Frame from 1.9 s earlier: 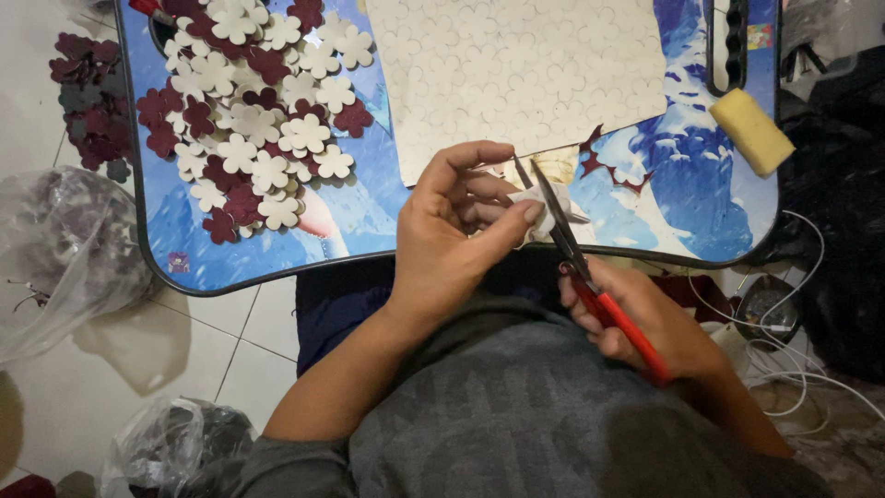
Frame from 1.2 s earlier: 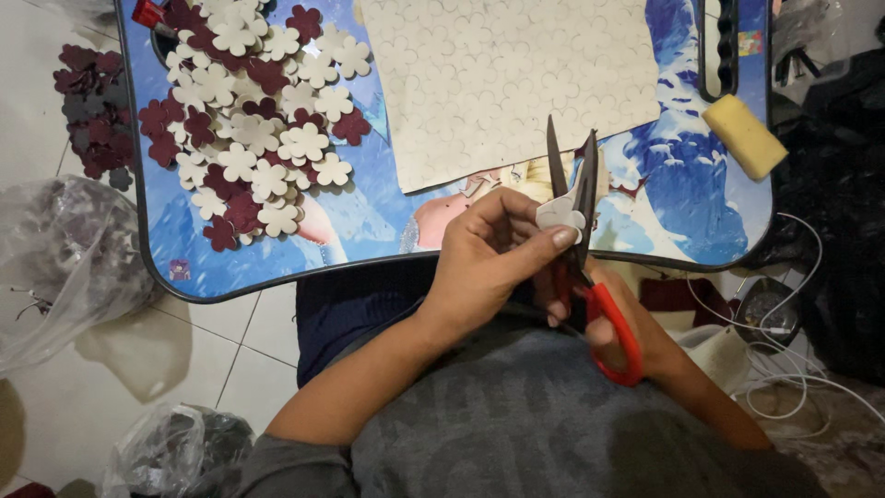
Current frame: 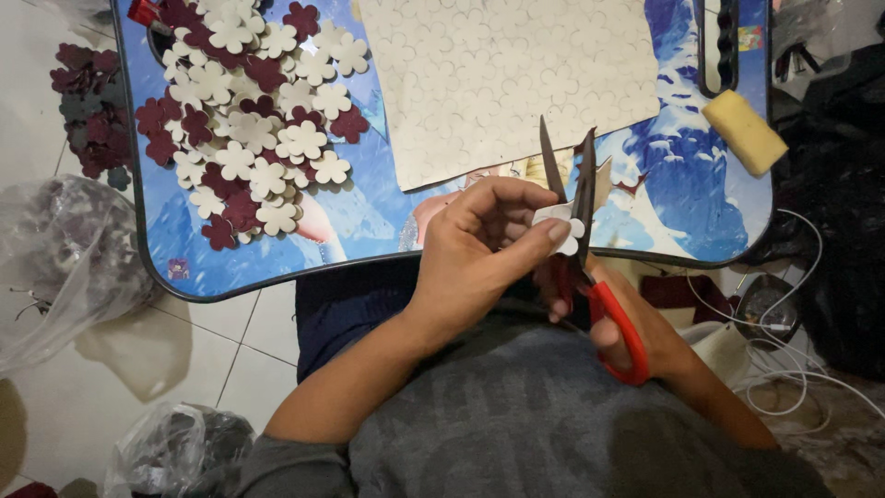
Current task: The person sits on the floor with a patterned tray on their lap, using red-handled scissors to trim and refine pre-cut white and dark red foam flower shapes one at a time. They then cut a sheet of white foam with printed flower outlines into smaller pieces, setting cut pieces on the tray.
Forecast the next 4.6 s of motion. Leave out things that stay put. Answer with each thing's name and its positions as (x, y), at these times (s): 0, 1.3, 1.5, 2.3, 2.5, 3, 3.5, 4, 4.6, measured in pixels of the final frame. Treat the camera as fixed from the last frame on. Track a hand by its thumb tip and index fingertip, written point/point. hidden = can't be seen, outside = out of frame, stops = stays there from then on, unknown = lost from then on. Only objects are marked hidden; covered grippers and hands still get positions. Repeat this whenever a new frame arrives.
white and dark red foam flower: (559, 228) (525, 217) (522, 217) (532, 214) (538, 216) (535, 204) (527, 200) (520, 199) (519, 200)
left hand: (557, 230)/(554, 201) (515, 202)/(519, 182) (510, 202)/(514, 181) (544, 217)/(526, 167) (548, 227)/(530, 171) (539, 218)/(515, 158) (524, 208)/(503, 154) (512, 200)/(489, 146) (513, 200)/(493, 152)
right hand: (617, 334)/(540, 270) (611, 328)/(568, 308) (613, 331)/(571, 311) (610, 337)/(548, 275) (607, 332)/(545, 276) (612, 333)/(562, 289) (610, 329)/(573, 303) stops

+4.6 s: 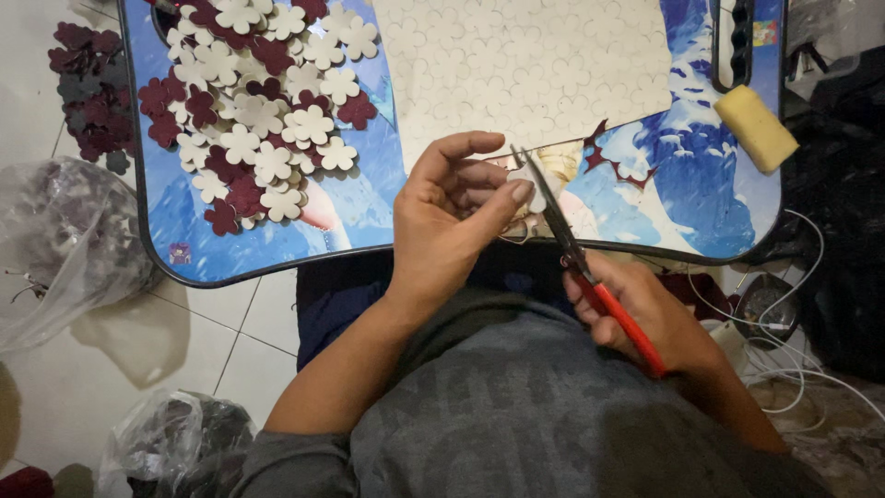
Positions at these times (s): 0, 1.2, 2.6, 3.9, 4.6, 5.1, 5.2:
white and dark red foam flower: (526, 192) (553, 211) (527, 208) (548, 208) (538, 205) stops
left hand: (519, 192)/(500, 143) (557, 214)/(552, 183) (518, 206)/(508, 163) (552, 223)/(528, 154) (533, 203)/(502, 136) (527, 197)/(504, 159) (531, 201)/(510, 163)
right hand: (606, 328)/(577, 303) (612, 325)/(541, 241) (616, 323)/(575, 304) (620, 331)/(559, 277) (623, 337)/(577, 301) (616, 334)/(577, 304) (613, 334)/(570, 300)

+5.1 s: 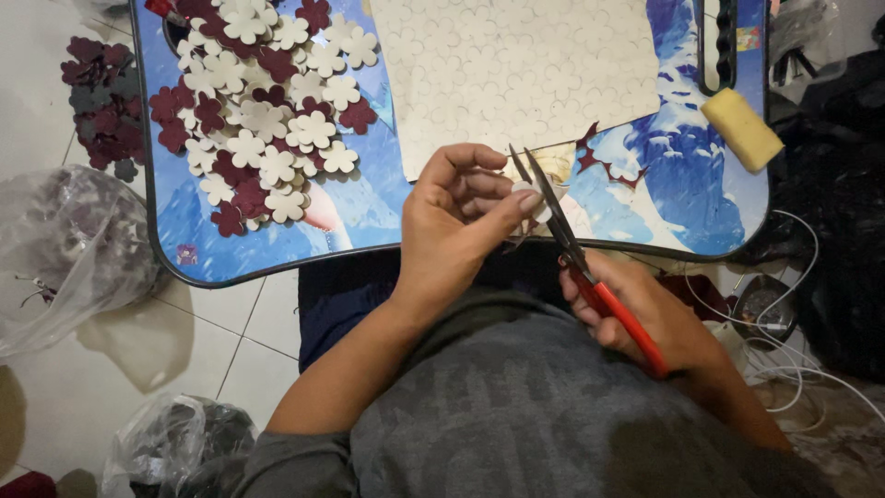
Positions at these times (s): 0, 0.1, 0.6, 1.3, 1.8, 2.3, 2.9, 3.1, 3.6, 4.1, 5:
white and dark red foam flower: (531, 203) (533, 203) (546, 197) (556, 206) (550, 205) (560, 218) (550, 220) (542, 220) (540, 226) (539, 223) (528, 204)
left hand: (523, 199)/(501, 162) (527, 202)/(506, 166) (545, 214)/(537, 205) (555, 220)/(539, 227) (544, 210)/(541, 196) (558, 226)/(549, 199) (542, 219)/(543, 196) (528, 210)/(537, 193) (528, 215)/(538, 199) (529, 217)/(532, 190) (504, 188)/(492, 153)
right hand: (611, 330)/(575, 304) (609, 330)/(568, 300) (605, 316)/(548, 278) (601, 318)/(547, 271) (598, 323)/(553, 277) (615, 324)/(540, 238) (621, 321)/(555, 277) (615, 324)/(563, 293) (609, 325)/(551, 285) (611, 325)/(561, 294) (608, 327)/(570, 300)

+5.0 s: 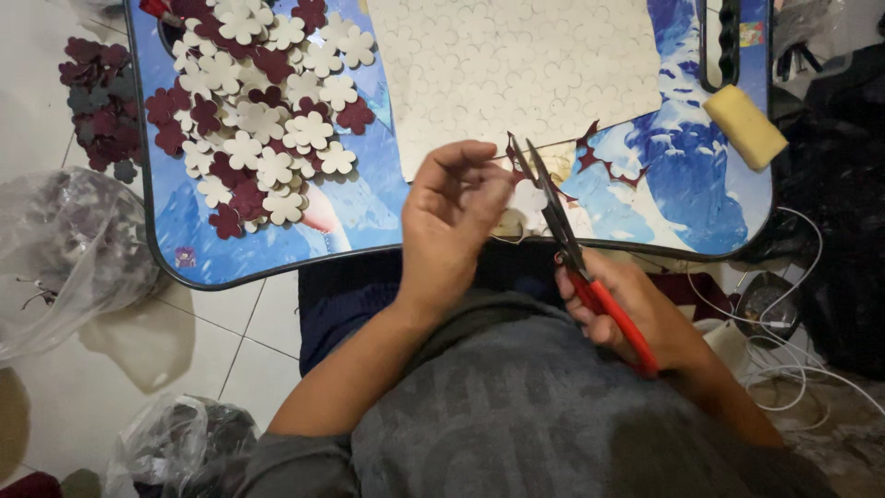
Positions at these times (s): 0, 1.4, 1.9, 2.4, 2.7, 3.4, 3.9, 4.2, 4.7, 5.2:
white and dark red foam flower: (528, 203) (532, 205) (521, 204) (521, 202) (547, 208) (547, 207) (545, 210) (546, 218) (544, 219) (534, 217)
left hand: (503, 187)/(491, 152) (525, 205)/(505, 149) (510, 193)/(488, 142) (512, 197)/(493, 149) (538, 216)/(525, 171) (547, 220)/(539, 191) (538, 201)/(537, 186) (547, 215)/(548, 196) (545, 216)/(544, 196) (533, 211)/(528, 178)
right hand: (608, 328)/(571, 299) (615, 331)/(571, 299) (610, 334)/(579, 308) (603, 336)/(571, 302) (610, 326)/(547, 276) (595, 321)/(548, 274) (601, 323)/(545, 269) (603, 326)/(538, 258) (608, 327)/(545, 264) (608, 326)/(568, 293)

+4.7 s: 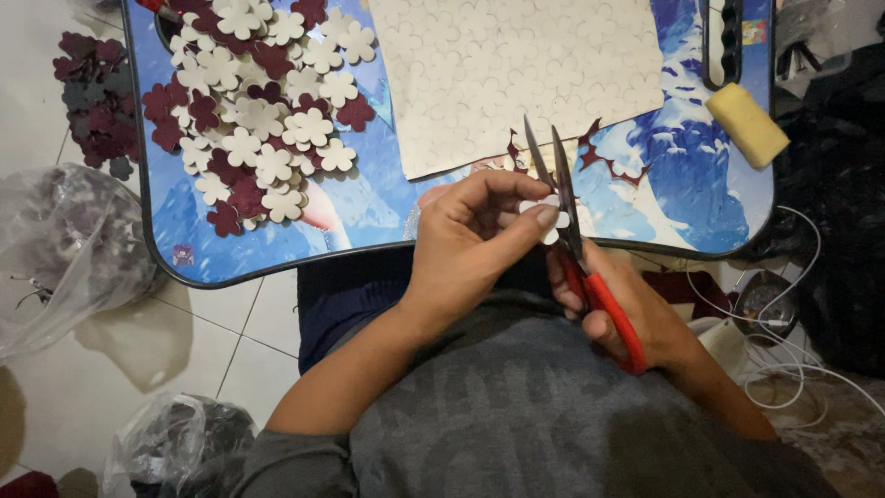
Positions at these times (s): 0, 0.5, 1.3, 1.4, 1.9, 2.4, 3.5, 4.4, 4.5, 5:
red-handled scissors: (575, 253) (575, 254) (576, 254) (580, 248) (576, 247) (576, 253) (593, 243) (578, 250) (579, 250) (592, 253)
white and dark red foam flower: (545, 217) (535, 216) (519, 207) (515, 201) (520, 186) (526, 198) (506, 180) (511, 191) stops
left hand: (546, 215)/(546, 194) (534, 209)/(529, 177) (519, 204)/(501, 151) (514, 192)/(501, 144) (517, 191)/(496, 133) (526, 210)/(508, 141) (508, 189)/(498, 137) (491, 170)/(492, 138) (497, 172)/(497, 136) (507, 189)/(490, 135)
right hand: (609, 326)/(546, 262) (610, 325)/(569, 291) (599, 331)/(582, 298) (600, 312)/(577, 286) (597, 312)/(565, 280) (602, 322)/(568, 288) (619, 301)/(571, 269) (579, 321)/(571, 277) (579, 319)/(571, 278) (562, 318)/(588, 268)

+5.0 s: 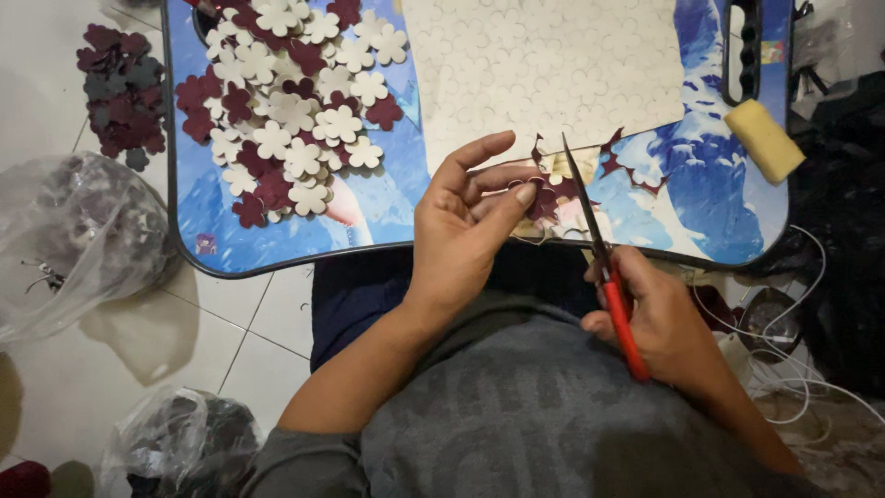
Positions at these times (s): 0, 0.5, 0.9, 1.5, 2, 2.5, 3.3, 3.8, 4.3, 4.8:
red-handled scissors: (603, 261) (587, 263) (582, 266) (586, 265) (585, 266) (583, 267) (608, 250) (607, 246) (605, 247) (616, 281)
white and dark red foam flower: (534, 199) (537, 215) (532, 221) (543, 224) (543, 224) (539, 226) (537, 202) (390, 141) stops
white foam sheet with flower outlines: (545, 66) (545, 66) (545, 66) (545, 66) (545, 66) (545, 66) (545, 66) (545, 66) (560, 46) (531, 54)
left hand: (525, 194)/(510, 140) (525, 202)/(520, 153) (526, 211)/(516, 161) (533, 224)/(529, 172) (535, 223)/(531, 173) (533, 220)/(525, 170) (522, 207)/(500, 152) (419, 140)/(383, 93) (493, 145)/(453, 92) (465, 164)/(462, 97)
right hand: (572, 324)/(598, 276) (559, 335)/(593, 270) (548, 340)/(593, 282) (549, 342)/(601, 285) (547, 342)/(600, 281) (550, 339)/(599, 275) (572, 310)/(619, 282) (574, 308)/(623, 271) (575, 305)/(622, 260) (633, 335)/(608, 309)

